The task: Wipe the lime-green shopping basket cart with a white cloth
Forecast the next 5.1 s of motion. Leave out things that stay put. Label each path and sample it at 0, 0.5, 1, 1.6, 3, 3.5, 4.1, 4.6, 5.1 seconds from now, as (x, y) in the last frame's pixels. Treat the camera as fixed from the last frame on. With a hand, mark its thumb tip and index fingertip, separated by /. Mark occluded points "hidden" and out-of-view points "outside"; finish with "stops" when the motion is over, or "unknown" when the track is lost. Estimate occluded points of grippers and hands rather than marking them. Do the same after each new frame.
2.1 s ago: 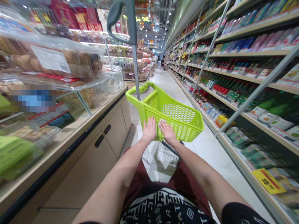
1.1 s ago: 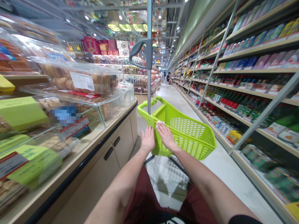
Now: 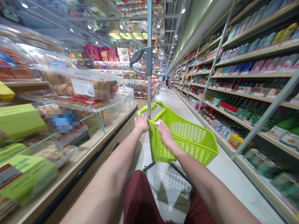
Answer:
lime-green shopping cart: (178, 135) (180, 139) (183, 143) (184, 143) (184, 139) (184, 140) (184, 137) (184, 138) (185, 140)
white cloth: (158, 124) (160, 125) (166, 84) (165, 105) (168, 128) (173, 131) (164, 140) (164, 137) (167, 131)
left hand: (149, 126)/(147, 115) (153, 132)/(154, 121) (157, 133)/(158, 123) (157, 133)/(155, 121) (159, 137)/(160, 124) (159, 138)/(161, 125) (154, 152)/(159, 139) (152, 145)/(155, 130) (156, 132)/(156, 123)
right hand: (162, 130)/(158, 123) (162, 132)/(159, 124) (172, 98)/(166, 87) (171, 116)/(164, 109) (172, 136)/(168, 128) (175, 137)/(171, 128) (167, 151)/(160, 145) (167, 148)/(161, 141) (171, 138)/(167, 128)

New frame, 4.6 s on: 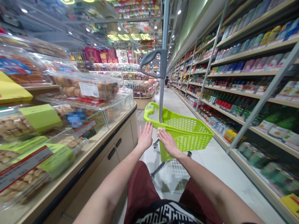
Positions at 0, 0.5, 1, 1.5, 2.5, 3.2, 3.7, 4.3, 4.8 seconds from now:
lime-green shopping cart: (177, 131) (178, 132) (177, 134) (176, 136) (177, 132) (170, 131) (165, 131) (166, 130) (169, 129)
white cloth: (160, 131) (163, 125) (165, 125) (161, 106) (161, 122) (177, 121) (182, 122) (182, 121) (189, 122)
left hand: (149, 137)/(152, 125) (153, 126)/(153, 118) (156, 129)/(154, 120) (159, 126)/(155, 116) (156, 130)/(156, 123) (168, 130)/(166, 121) (165, 130)/(163, 118) stops
right hand: (163, 140)/(157, 134) (166, 131)/(162, 123) (169, 129)/(164, 121) (166, 115)/(159, 110) (165, 131)/(160, 124) (182, 129)/(176, 122) (186, 127)/(182, 121) (184, 127)/(179, 120) (192, 126)/(187, 120)

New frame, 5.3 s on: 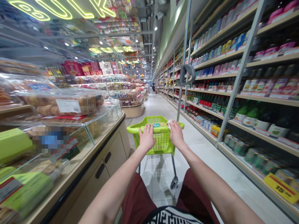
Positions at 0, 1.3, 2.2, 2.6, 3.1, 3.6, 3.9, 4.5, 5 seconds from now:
white cloth: (169, 124) (159, 129) (152, 129) (150, 131) (144, 130) (153, 128) (142, 129) (146, 128) (151, 126)
left hand: (155, 138)/(153, 125) (156, 139)/(159, 124) (150, 132)/(153, 123) (151, 135)/(152, 124) (141, 133)/(145, 125) (150, 133)/(154, 125) (140, 132)/(143, 125) (143, 132)/(146, 125) (150, 131)/(154, 124)
right hand: (173, 130)/(168, 123) (158, 134)/(159, 119) (171, 133)/(167, 124) (170, 133)/(167, 125) (170, 134)/(167, 125) (172, 133)/(170, 124) (173, 133)/(171, 124) (171, 134)/(168, 125) (170, 134)/(167, 124)

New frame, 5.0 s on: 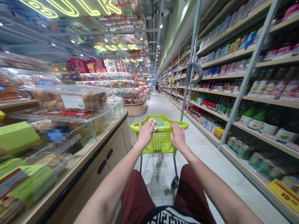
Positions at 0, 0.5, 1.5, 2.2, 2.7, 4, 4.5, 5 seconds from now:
white cloth: (154, 125) (155, 129) (182, 123) (173, 123) (170, 123) (181, 125) (177, 128) (173, 129)
left hand: (152, 130)/(157, 123) (155, 134)/(151, 122) (147, 132)/(144, 125) (153, 136)/(152, 127) (160, 137)/(157, 128) (172, 140)/(169, 128) (171, 144)/(170, 131) (168, 145)/(166, 133)
right hand: (173, 134)/(170, 124) (154, 134)/(152, 125) (183, 129)/(180, 122) (176, 128)/(171, 120) (173, 129)/(168, 122) (184, 130)/(179, 124) (180, 132)/(175, 127) (176, 134)/(171, 129)

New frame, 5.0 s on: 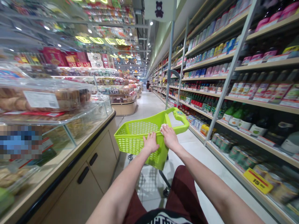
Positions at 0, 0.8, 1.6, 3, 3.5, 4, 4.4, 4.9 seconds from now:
white cloth: (163, 128) (172, 127) (168, 136) (148, 142) (144, 146) (136, 144) (129, 135) (118, 136)
left hand: (158, 145)/(156, 133) (157, 147)/(157, 134) (158, 155)/(157, 142) (143, 155)/(143, 143) (137, 157)/(137, 145) (132, 155)/(130, 144) (128, 154)/(126, 143) (118, 157)/(116, 146)
right hand: (166, 134)/(161, 129) (175, 134)/(169, 128) (173, 145)/(166, 140) (152, 150)/(146, 146) (148, 154)/(142, 151) (140, 151)/(135, 149) (132, 144)/(127, 141) (120, 144)/(116, 141)

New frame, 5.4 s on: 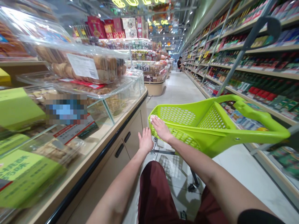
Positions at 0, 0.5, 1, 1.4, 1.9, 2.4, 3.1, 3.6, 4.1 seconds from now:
lime-green shopping cart: (199, 126) (201, 126) (194, 128) (196, 128) (203, 126) (202, 128) (205, 129) stops
white cloth: (153, 118) (156, 119) (201, 125) (223, 126) (215, 126) (207, 127) (206, 128) (190, 129) (199, 134)
left hand: (151, 142)/(150, 130) (157, 141)/(156, 128) (171, 135)/(171, 122) (182, 138)/(184, 125) (183, 143)/(187, 129) (181, 144)/(184, 130) (182, 145)/(184, 131) (187, 145)/(187, 128) (197, 136)/(197, 128)
right hand: (155, 129)/(150, 124) (159, 128)/(155, 123) (204, 131)/(198, 123) (233, 132)/(225, 123) unknown

